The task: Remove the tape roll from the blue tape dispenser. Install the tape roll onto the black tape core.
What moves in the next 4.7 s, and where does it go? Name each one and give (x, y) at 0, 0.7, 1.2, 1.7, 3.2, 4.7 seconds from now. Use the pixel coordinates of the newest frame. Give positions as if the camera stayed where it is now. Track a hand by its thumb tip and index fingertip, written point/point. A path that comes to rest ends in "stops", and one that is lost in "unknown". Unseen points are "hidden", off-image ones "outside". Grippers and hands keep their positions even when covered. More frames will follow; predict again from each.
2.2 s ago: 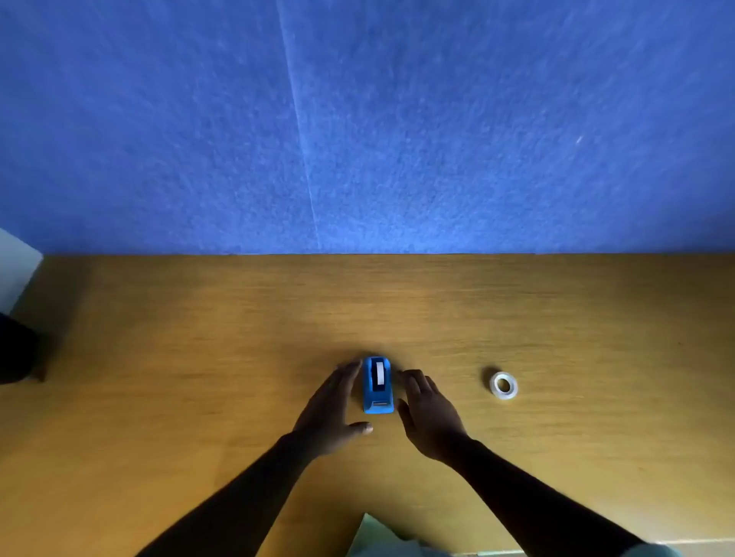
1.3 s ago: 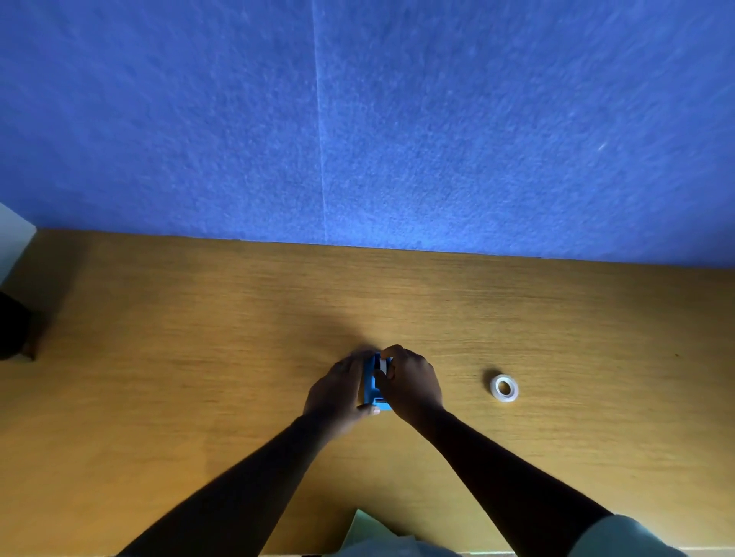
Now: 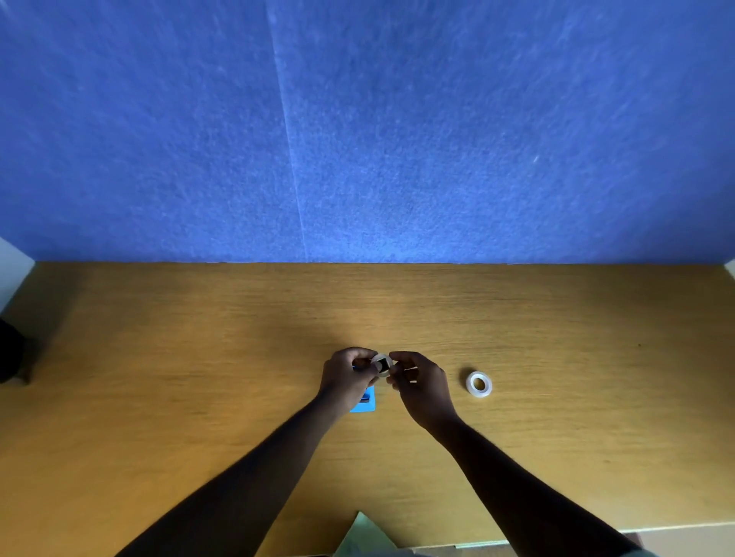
thin white tape roll: (382, 364) (413, 380) (435, 372) (435, 369) (424, 415) (422, 418)
black tape core: (382, 365) (412, 380) (434, 372) (433, 370) (424, 379) (420, 379)
thick white tape roll: (479, 384) (479, 384) (479, 384) (479, 384) (479, 384) (452, 380)
left hand: (381, 363)/(377, 355) (411, 382)/(409, 376) (433, 376)/(430, 368) (435, 372)/(432, 363) (418, 410)/(411, 406) (424, 382)/(423, 370)
right hand: (397, 372)/(393, 358) (417, 386)/(419, 378) (439, 384)/(439, 371) (440, 375)/(440, 366) (447, 418)/(441, 426) (443, 389)/(457, 365)

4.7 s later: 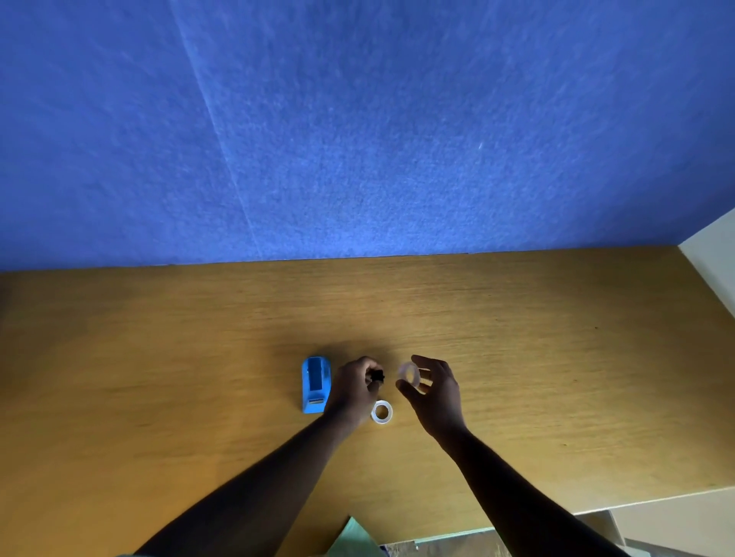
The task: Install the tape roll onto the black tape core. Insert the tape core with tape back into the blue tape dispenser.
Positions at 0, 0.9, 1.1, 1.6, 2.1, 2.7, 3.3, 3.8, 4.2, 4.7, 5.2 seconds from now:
black tape core: (376, 376) (345, 387) (345, 384) (356, 380) (350, 374) (351, 375) (357, 370) (336, 381) (324, 380) hidden hidden
thick white tape roll: (409, 374) (352, 389) (350, 386) (353, 380) (345, 374) (350, 374) (354, 372) (337, 379) (325, 379) (317, 383) (313, 374)
left hand: (379, 378)/(379, 365) (350, 396)/(349, 375) (351, 394)/(349, 373) (344, 379)/(350, 370) (346, 376)/(350, 372) (348, 378)/(352, 370) (345, 357)/(355, 352) (329, 360)/(337, 367) (319, 359)/(323, 366) (320, 373)/(319, 363) (304, 379)/(304, 367)
right hand: (398, 384)/(414, 359) (350, 400)/(359, 368) (350, 402)/(357, 368) (351, 398)/(360, 364) (352, 387)/(362, 355) (354, 382)/(354, 370) (364, 367)/(366, 360) (352, 382)/(339, 381) (338, 392)/(331, 377) (317, 402)/(305, 357) (311, 394)/(309, 355)

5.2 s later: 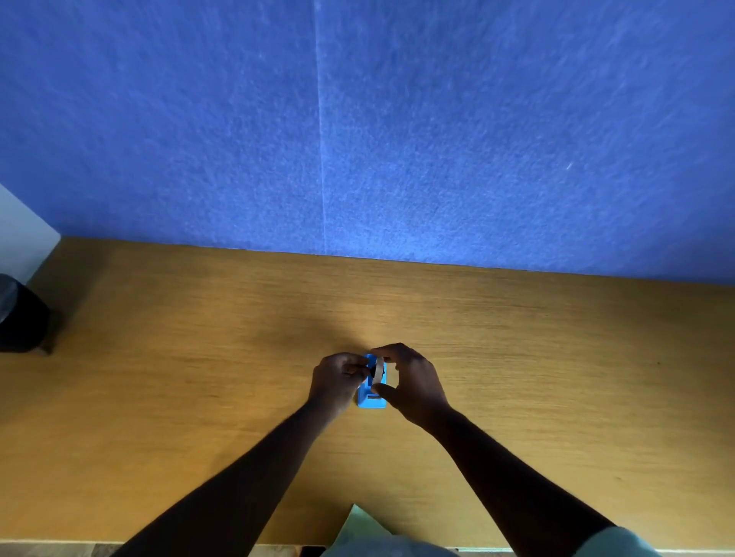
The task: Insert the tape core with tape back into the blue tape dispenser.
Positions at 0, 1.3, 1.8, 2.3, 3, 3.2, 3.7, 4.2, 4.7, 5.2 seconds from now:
left hand: (367, 373)/(366, 362) (380, 374)/(379, 356) (382, 371)/(381, 356) (377, 377)/(377, 360) (375, 373)/(376, 353) (373, 370)/(372, 355) (367, 381)/(364, 347) (375, 403)/(369, 352) (374, 401)/(367, 350) (376, 396)/(369, 345)
right hand: (372, 389)/(373, 351) (387, 372)/(385, 356) (387, 373)/(389, 358) (387, 380)/(388, 367) (383, 393)/(379, 354) (378, 393)/(381, 355) (379, 382)/(383, 346) (372, 378)/(375, 344) (372, 377)/(373, 347) (373, 377)/(371, 349)

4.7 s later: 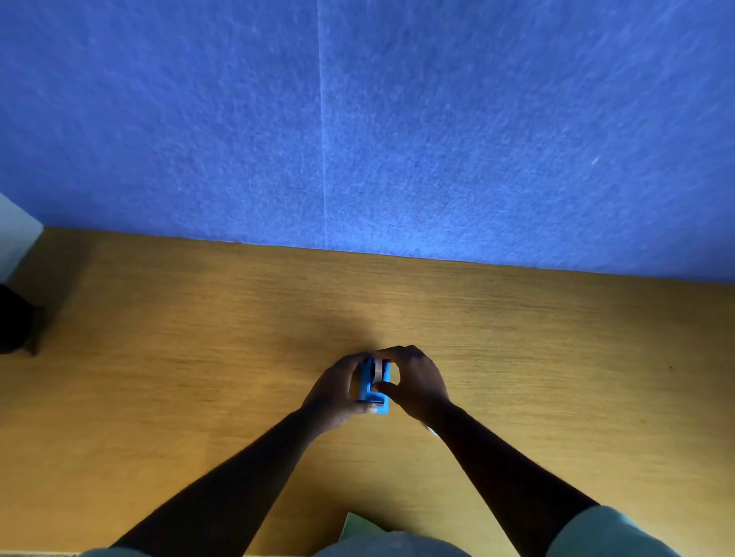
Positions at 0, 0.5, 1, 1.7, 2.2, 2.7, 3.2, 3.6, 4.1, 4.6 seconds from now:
left hand: (376, 409)/(369, 354) (379, 404)/(371, 350) (377, 388)/(375, 357) (379, 388)/(378, 357) (378, 389)/(376, 358) (378, 388)/(379, 358) (375, 390)/(377, 357) (364, 393)/(371, 351) (371, 392)/(370, 349) (367, 388)/(369, 348)
right hand: (374, 384)/(376, 351) (375, 383)/(373, 353) (378, 383)/(376, 363) (384, 370)/(379, 366) (389, 384)/(388, 373) (388, 373)/(385, 374) (386, 378)/(387, 377) (385, 390)/(386, 386) (387, 410)/(385, 411) (387, 414)/(387, 418)

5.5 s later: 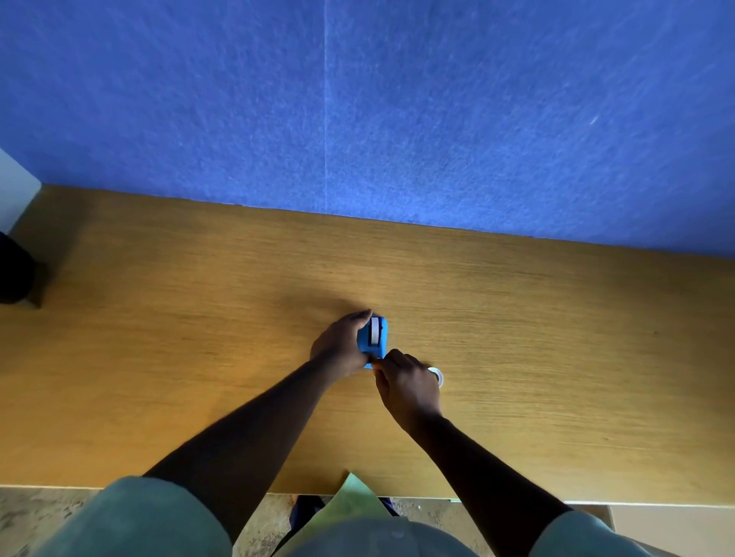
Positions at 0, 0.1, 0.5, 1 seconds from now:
left hand: (371, 361)/(367, 306) (374, 360)/(366, 306) (375, 359)/(355, 306) (360, 349)/(355, 326)
right hand: (381, 376)/(376, 369) (383, 385)/(377, 379) (395, 379)/(391, 377) (398, 372)/(391, 367)

